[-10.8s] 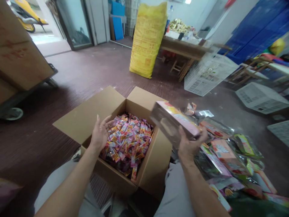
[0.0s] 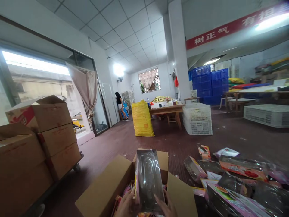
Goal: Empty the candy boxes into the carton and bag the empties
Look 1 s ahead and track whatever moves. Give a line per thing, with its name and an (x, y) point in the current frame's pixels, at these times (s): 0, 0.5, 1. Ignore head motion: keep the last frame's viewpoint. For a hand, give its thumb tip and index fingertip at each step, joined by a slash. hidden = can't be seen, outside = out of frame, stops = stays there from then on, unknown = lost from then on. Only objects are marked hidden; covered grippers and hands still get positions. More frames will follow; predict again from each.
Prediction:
pink and yellow clear candy box: (149, 180) (160, 171) (157, 168)
right hand: (154, 200)/(155, 194) (166, 189)/(163, 186) (166, 188)/(161, 189)

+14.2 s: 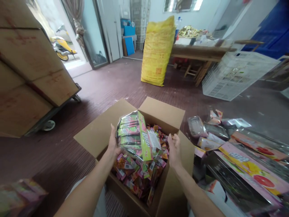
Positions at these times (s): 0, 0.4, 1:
green and pink clear candy box: (134, 136) (140, 129) (145, 138)
right hand: (169, 137)/(171, 135) (152, 144)/(163, 134) (166, 143)/(167, 129)

